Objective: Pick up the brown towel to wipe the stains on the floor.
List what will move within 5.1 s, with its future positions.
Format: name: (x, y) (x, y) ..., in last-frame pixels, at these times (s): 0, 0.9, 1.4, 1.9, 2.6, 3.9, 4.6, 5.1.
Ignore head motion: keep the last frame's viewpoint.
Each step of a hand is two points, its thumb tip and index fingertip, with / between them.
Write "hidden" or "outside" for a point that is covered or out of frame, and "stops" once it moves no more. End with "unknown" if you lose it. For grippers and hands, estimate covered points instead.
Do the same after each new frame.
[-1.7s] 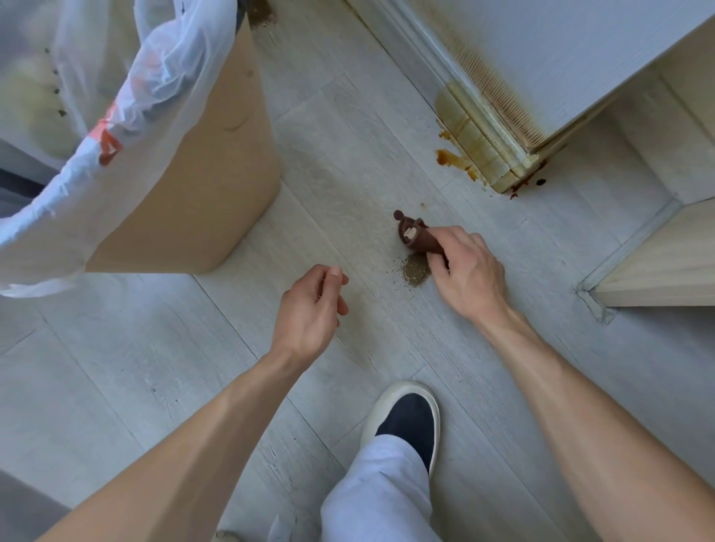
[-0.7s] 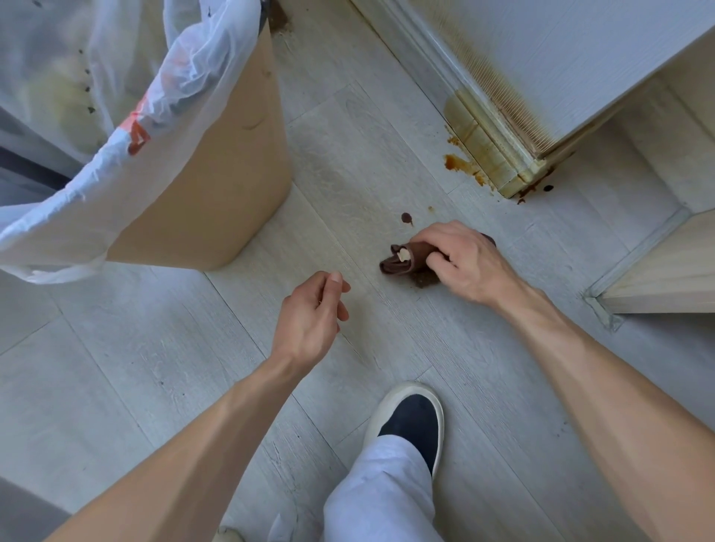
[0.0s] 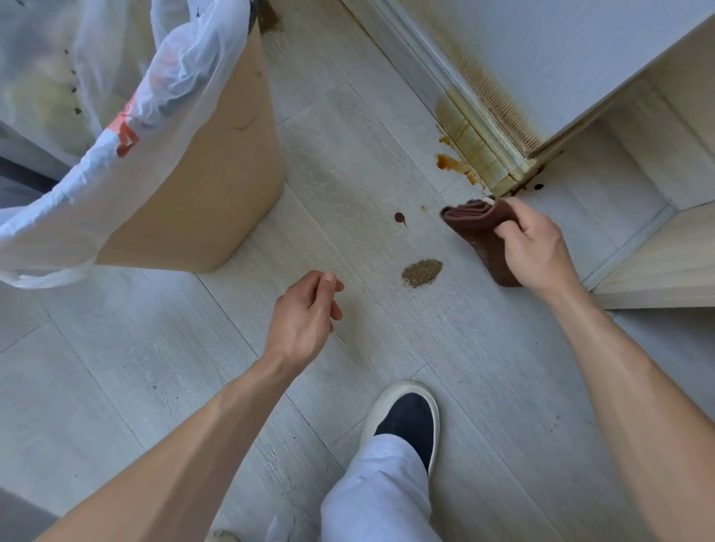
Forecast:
brown towel: (484, 232) (405, 274) (409, 277) (405, 287) outside outside outside outside
left hand: (326, 270)/(342, 290) (327, 265)/(342, 284) (334, 257)/(349, 275) (336, 244)/(352, 264) unknown
right hand: (504, 223)/(484, 207) (440, 309)/(393, 264) (434, 307)/(400, 275) (414, 307)/(410, 271) outside outside outside outside

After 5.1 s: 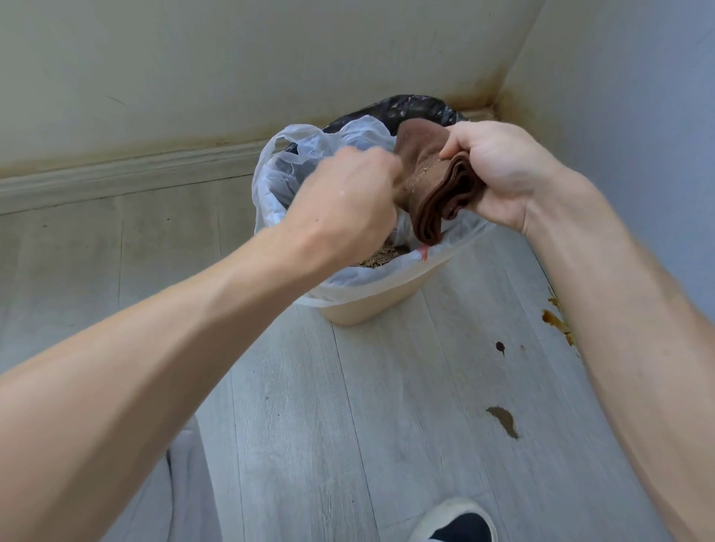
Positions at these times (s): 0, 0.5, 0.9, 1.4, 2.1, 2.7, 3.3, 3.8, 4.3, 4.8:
brown towel: (435, 179) (432, 168) (436, 166) (414, 174) (441, 170) (438, 159) (463, 149) (495, 167) (602, 478) (532, 442)
left hand: (366, 188)/(394, 180) (370, 208)/(388, 198) (366, 143)/(374, 162) (378, 101)/(381, 137) (380, 145)/(396, 112) (370, 200)/(390, 186) (400, 128)/(372, 177) (485, 135)/(486, 140) (524, 335)/(528, 315) (450, 369)/(455, 365)
right hand: (439, 156)/(433, 139) (450, 153)/(444, 148) (466, 139)/(429, 138) (419, 145)/(410, 159) (438, 129)/(452, 150) (449, 111)/(453, 123) (471, 99)/(489, 129) (504, 139)/(481, 153) (617, 464)/(615, 460) (531, 440)/(541, 434)

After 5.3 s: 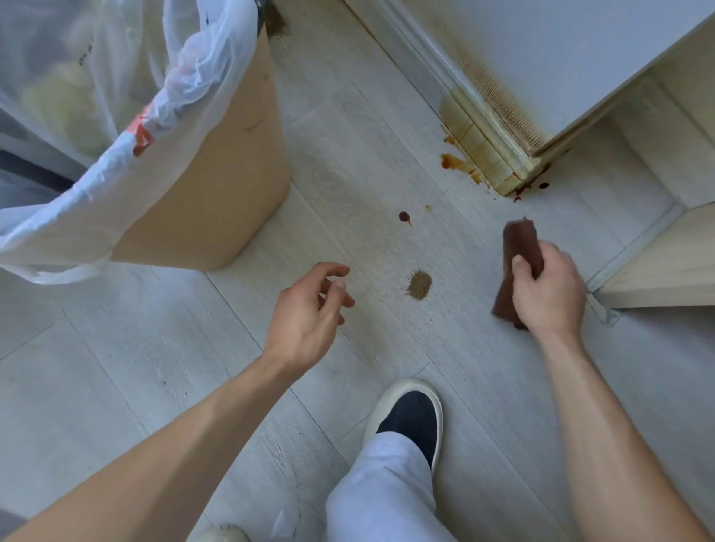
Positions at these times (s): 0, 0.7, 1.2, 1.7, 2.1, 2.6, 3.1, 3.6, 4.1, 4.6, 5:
brown towel: (515, 269) (468, 285) (427, 288) (401, 287) (405, 271) (408, 295) outside outside outside outside outside
left hand: (337, 278)/(349, 270) (334, 283)/(348, 275) (323, 282)/(337, 275) (321, 274)/(334, 262) (328, 266)/(341, 256) (346, 216)/(365, 204) outside outside outside outside/(64, 40) outside
right hand: (523, 256)/(529, 249) (482, 293)/(475, 274) (424, 273)/(442, 260) (403, 310)/(407, 256) (427, 279)/(409, 248) (416, 299)/(417, 273) unknown

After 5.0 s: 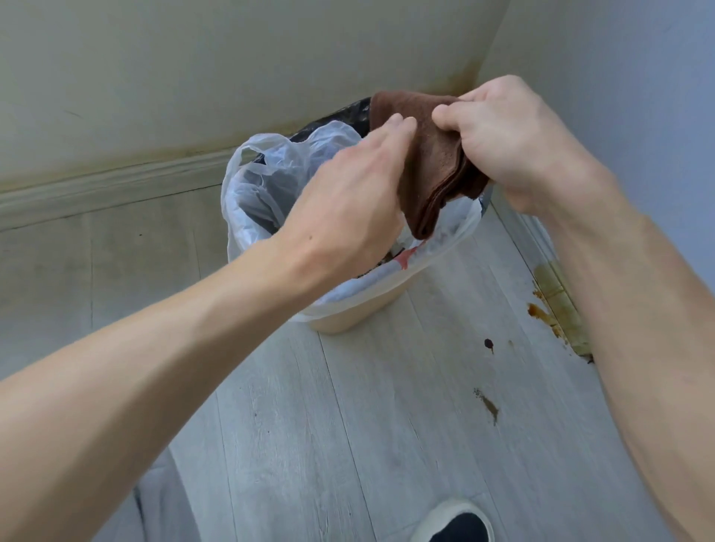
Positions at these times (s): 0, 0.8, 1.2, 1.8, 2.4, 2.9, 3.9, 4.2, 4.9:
brown towel: (431, 160) (433, 162) (433, 164) (419, 171) (435, 155) (426, 150) (477, 142) (577, 178) (610, 374)
left hand: (368, 195)/(395, 157) (348, 190)/(378, 174) (338, 210)/(359, 208) (329, 160)/(365, 125) (348, 197)/(405, 126) (329, 168)/(385, 94) (423, 239)/(449, 128) (548, 189)/(552, 158) (626, 359)/(607, 360)
right hand: (436, 122)/(446, 148) (448, 122)/(481, 121) (446, 126)/(483, 138) (431, 128)/(428, 130) (440, 112)/(463, 138) (447, 106)/(482, 122) (486, 99)/(486, 106) (599, 93)/(521, 161) (667, 364)/(614, 366)

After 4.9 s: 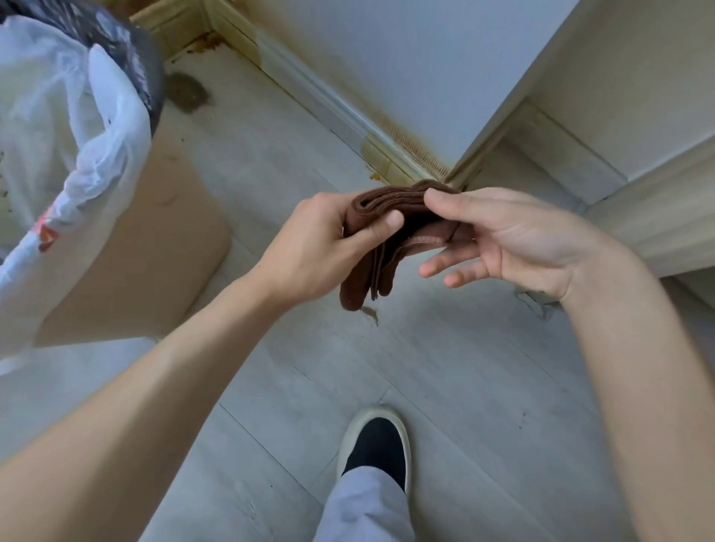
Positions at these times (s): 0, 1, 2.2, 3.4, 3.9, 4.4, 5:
brown towel: (397, 235) (396, 264) (398, 237) (403, 340) (463, 369) (387, 311) (374, 296)
left hand: (399, 212)/(398, 221) (402, 192)/(408, 247) (391, 186)/(400, 232) (403, 286)/(417, 305) (294, 304)/(320, 311) (266, 301)/(296, 306) (270, 303)/(299, 307)
right hand: (429, 197)/(403, 224) (429, 234)/(429, 221) (430, 214)/(443, 206) (384, 339)/(387, 333) (469, 357)/(478, 351) (400, 299)/(399, 289) (398, 316)/(386, 289)

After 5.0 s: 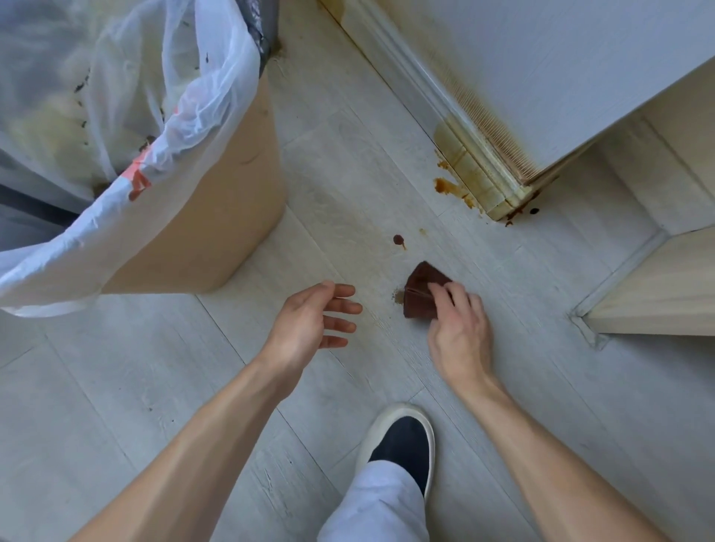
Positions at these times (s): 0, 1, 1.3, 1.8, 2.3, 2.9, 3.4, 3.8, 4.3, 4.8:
brown towel: (423, 293) (383, 241) (367, 298) (517, 333) (404, 310) (399, 304) (381, 308) (339, 327) hidden outside
left hand: (326, 284)/(353, 294) (293, 290)/(323, 293) (301, 285)/(330, 287) (304, 293)/(333, 296) (305, 292)/(334, 297) (309, 288)/(337, 293) (292, 283)/(321, 287) (334, 234)/(362, 255) outside outside
right hand: (447, 319)/(437, 287) (412, 245)/(387, 232) (367, 291)/(350, 289) (527, 328)/(518, 320) (385, 327)/(419, 289) (409, 323)/(403, 300) (386, 328)/(380, 304) (350, 322)/(338, 301) unknown

